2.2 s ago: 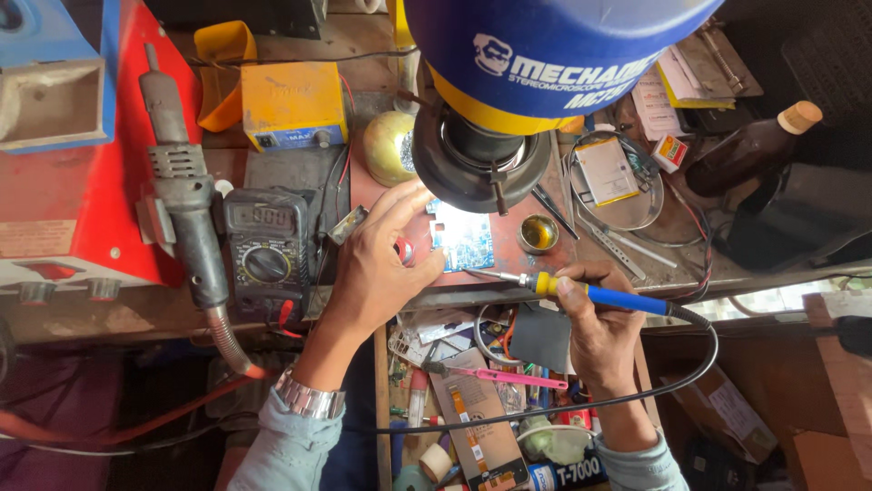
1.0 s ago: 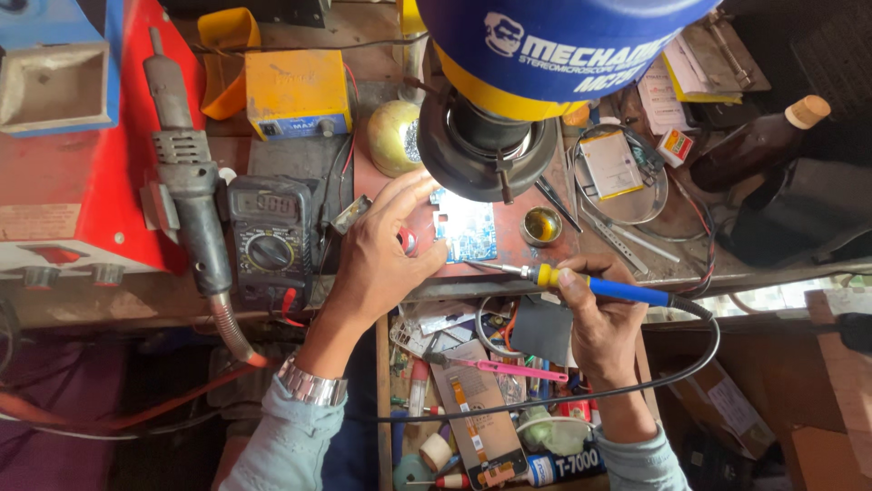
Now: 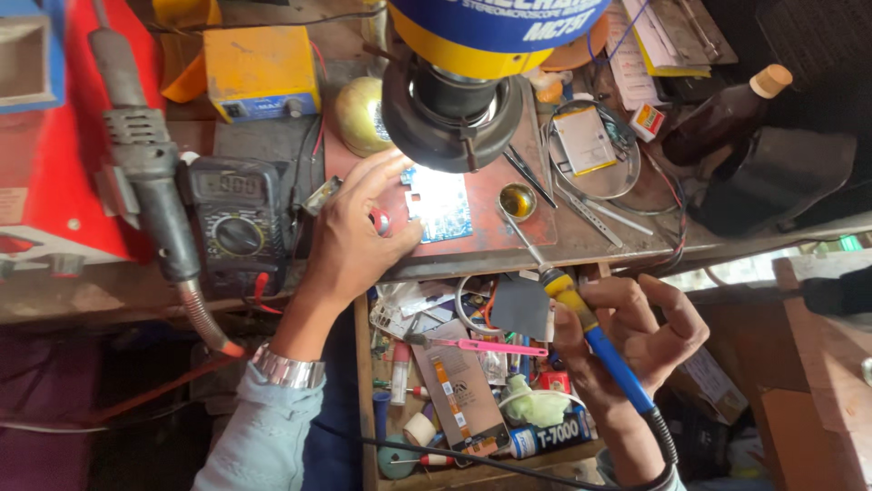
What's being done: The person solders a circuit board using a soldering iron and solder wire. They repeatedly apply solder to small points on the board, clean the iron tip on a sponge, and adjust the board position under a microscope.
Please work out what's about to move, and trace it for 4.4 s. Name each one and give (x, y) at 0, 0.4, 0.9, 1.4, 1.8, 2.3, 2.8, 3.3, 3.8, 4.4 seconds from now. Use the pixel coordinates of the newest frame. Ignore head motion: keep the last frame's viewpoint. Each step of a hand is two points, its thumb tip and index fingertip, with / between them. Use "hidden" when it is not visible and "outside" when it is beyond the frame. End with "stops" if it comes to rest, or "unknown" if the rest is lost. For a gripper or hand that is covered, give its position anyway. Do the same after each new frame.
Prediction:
blue and yellow soldering iron: (586, 322) (570, 325) (564, 319) (573, 253) (555, 254) (551, 250) (553, 249) (553, 249) (580, 266) (638, 319)
small pink solder wire spool: (379, 221) (380, 223) (378, 223) (379, 223) (378, 221) (377, 218) (379, 216) (380, 217) (382, 216) (343, 298)
left hand: (417, 221)/(409, 159) (420, 222)/(409, 156) (417, 224)/(406, 161) (420, 221)/(407, 153) (419, 219)/(406, 154) (417, 217)/(405, 151) (418, 218)/(406, 151) (417, 216)/(408, 150) (416, 223)/(410, 157) (362, 292)/(341, 250)
right hand: (563, 309)/(650, 288) (541, 307)/(629, 277) (542, 307)/(562, 289) (576, 250)/(567, 244) (550, 252)/(552, 241) (544, 248)/(548, 237) (547, 246)/(550, 235) (546, 245)/(546, 235) (577, 259)/(579, 252) (630, 309)/(643, 304)

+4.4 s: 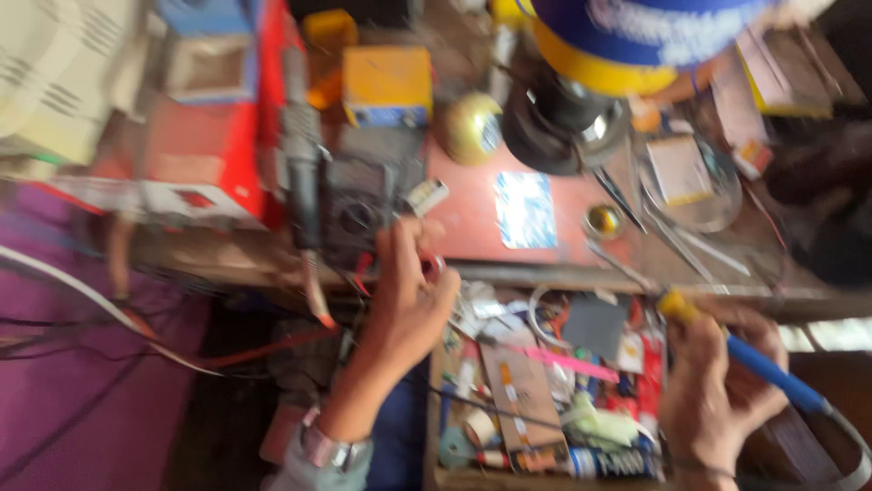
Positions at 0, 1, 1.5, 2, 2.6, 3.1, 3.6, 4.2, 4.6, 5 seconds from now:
blue and yellow soldering iron: (714, 334) (779, 362) (747, 409) (705, 387) (757, 382) (775, 358) (742, 336) (721, 332) (737, 334) (751, 331)
small pink solder wire spool: (431, 269) (475, 196) stops
round teal wick spool: (455, 446) (455, 446) (460, 435) (464, 424) (537, 308) (556, 237) (578, 219) (573, 227) (578, 221) (587, 219)
left hand: (447, 267)/(435, 228) (460, 342)/(455, 327) (451, 407)/(453, 406) (463, 443)/(462, 420) (536, 299)/(548, 295) (591, 234)/(578, 232) (601, 215)/(592, 211) (595, 225)/(586, 218) (598, 222)/(590, 217) (604, 210)/(590, 203)
right hand: (707, 322)/(721, 321) (767, 350)/(792, 342) (739, 383)/(757, 380) (702, 365)/(711, 361) (755, 362)/(764, 351) (772, 338)/(780, 324) (724, 320)/(740, 304) (707, 321)/(724, 308) (715, 319)/(733, 303) (735, 317)/(759, 298)

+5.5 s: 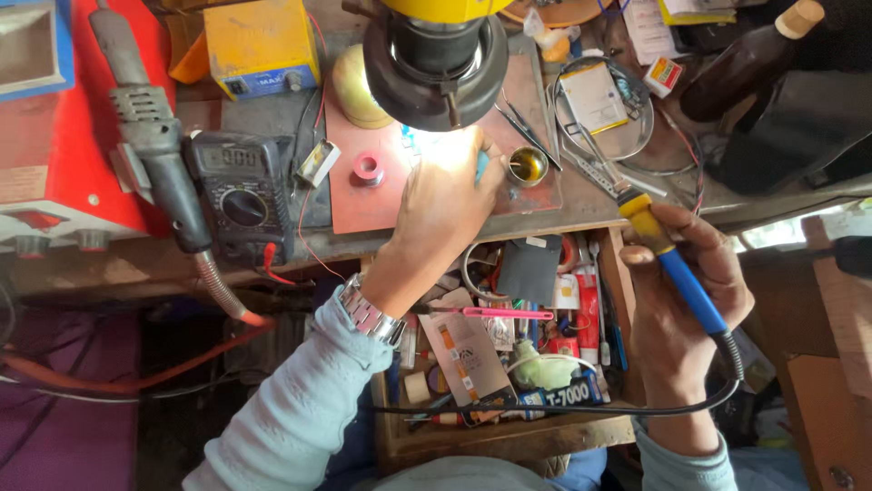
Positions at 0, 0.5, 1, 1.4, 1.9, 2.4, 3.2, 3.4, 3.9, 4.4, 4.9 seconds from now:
blue and yellow soldering iron: (662, 248) (679, 242) (648, 213) (622, 197) (603, 194) (611, 192) (656, 209) (672, 222) (622, 248) (574, 259) (560, 265)
round teal wick spool: (482, 165) (486, 169) (505, 157) hidden hidden hidden (505, 155) (493, 154) (387, 212) (416, 253) (441, 283)
left hand: (502, 155)/(487, 149) (501, 163)/(490, 156) (516, 155)/(504, 151) (517, 157)/(498, 153) (523, 160)/(505, 154) (525, 157)/(507, 151) (528, 154)/(509, 147) (520, 153)/(505, 150) (411, 197)/(403, 193) (441, 244)/(449, 238) (475, 279)/(479, 268)
right hand: (630, 233)/(664, 208) (662, 233)/(667, 216) (635, 197)/(636, 191) (604, 180)/(611, 179) (584, 180)/(595, 174) (590, 175)/(599, 170) (639, 187)/(643, 182) (660, 210)/(660, 200) (618, 238)/(617, 221) (557, 264)/(556, 229) (497, 277)/(521, 260)

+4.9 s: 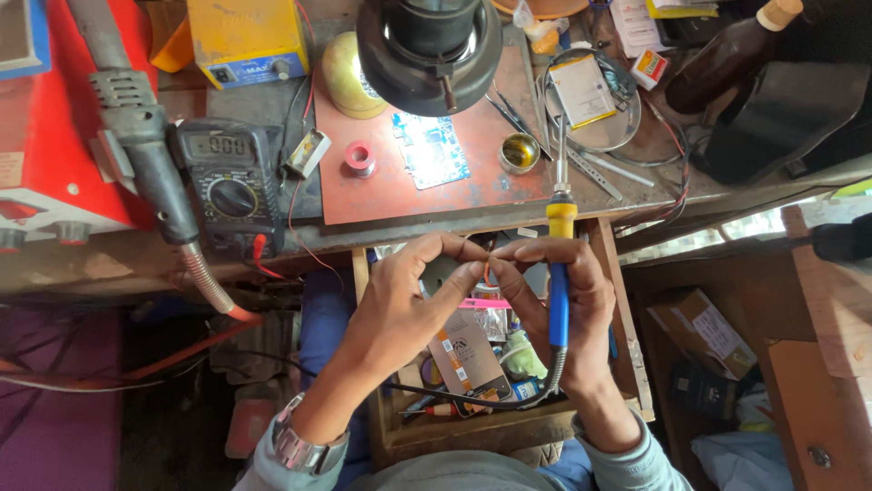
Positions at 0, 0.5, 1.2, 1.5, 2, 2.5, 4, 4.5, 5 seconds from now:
blue and yellow soldering iron: (560, 256) (558, 254) (563, 218) (554, 215) (546, 219) stops
round teal wick spool: (439, 276) (402, 228) (404, 198) (404, 200) (405, 204) stops
left hand: (474, 272)/(477, 260) (429, 213)/(420, 213) (429, 189)/(416, 193) (427, 187)/(414, 193) (427, 192)/(415, 198) (427, 193)/(414, 198) (426, 191)/(413, 197) (432, 195)/(417, 197) (433, 194)/(418, 198)
right hand: (497, 270)/(521, 252) (525, 261)/(520, 229) (536, 218)/(550, 195) (535, 212)/(544, 200) (523, 215)/(531, 205) stops

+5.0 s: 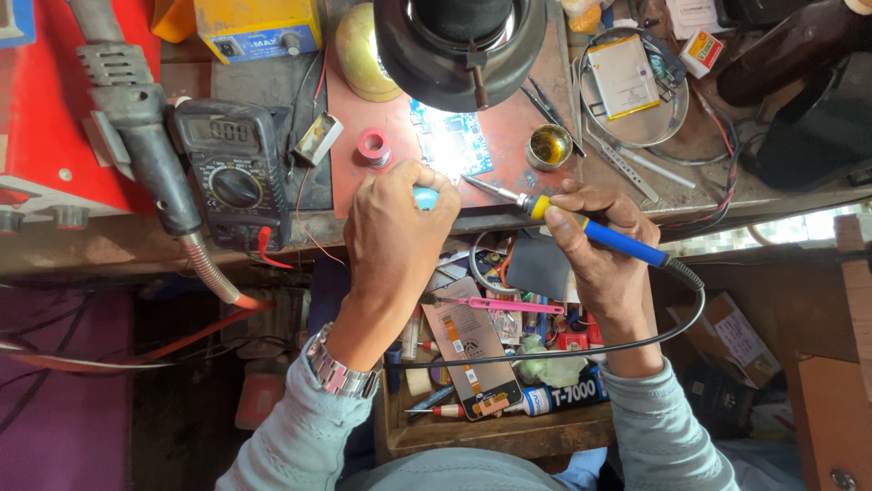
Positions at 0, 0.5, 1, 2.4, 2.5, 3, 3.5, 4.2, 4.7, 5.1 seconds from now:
blue and yellow soldering iron: (575, 222) (572, 225) (572, 228) (577, 229) (579, 232) (568, 256) (492, 246) (570, 250) stops
round teal wick spool: (425, 198) (425, 200) (420, 201) (423, 202) (426, 201) (441, 220) (446, 234) (413, 221) stops
left hand: (451, 187)/(435, 191) (452, 188)/(437, 191) (447, 189)/(435, 191) (452, 190)/(437, 193) (454, 189)/(439, 187) (452, 211)/(446, 216) (451, 222)/(446, 224) (441, 210)/(427, 210) stops
right hand: (551, 218)/(562, 205) (548, 222)/(559, 208) (547, 222)/(560, 210) (549, 228)/(559, 212) (554, 226)/(563, 211) (495, 184)/(499, 171) (448, 176)/(447, 156) (546, 246)/(555, 232) stops

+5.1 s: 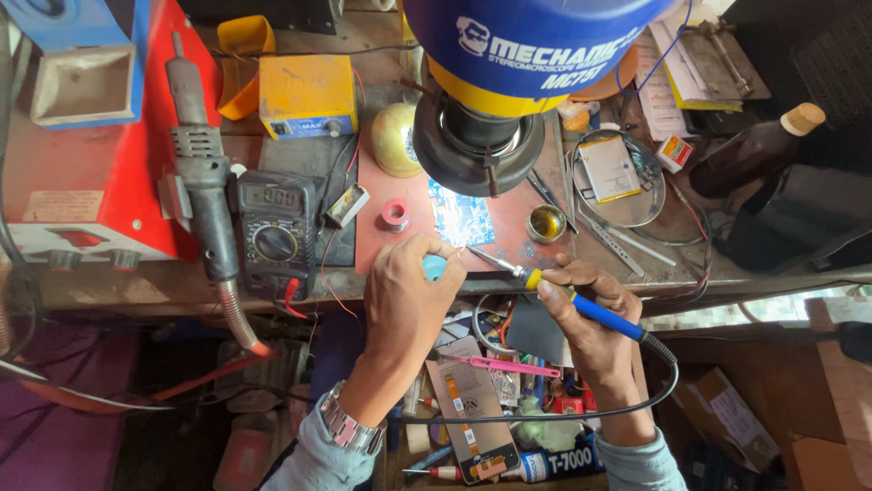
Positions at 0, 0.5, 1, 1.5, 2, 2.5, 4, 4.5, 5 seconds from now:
blue and yellow soldering iron: (565, 295) (567, 295) (566, 293) (566, 291) (651, 269) (619, 248) (567, 276) (563, 281) (567, 273)
right hand: (544, 291)/(550, 278) (542, 290)/(547, 278) (541, 288)/(548, 276) (550, 282)/(554, 273) (631, 261)/(643, 249) (599, 230)/(609, 229) (553, 269)/(554, 260) (545, 277)/(549, 261) (549, 261)/(546, 255)

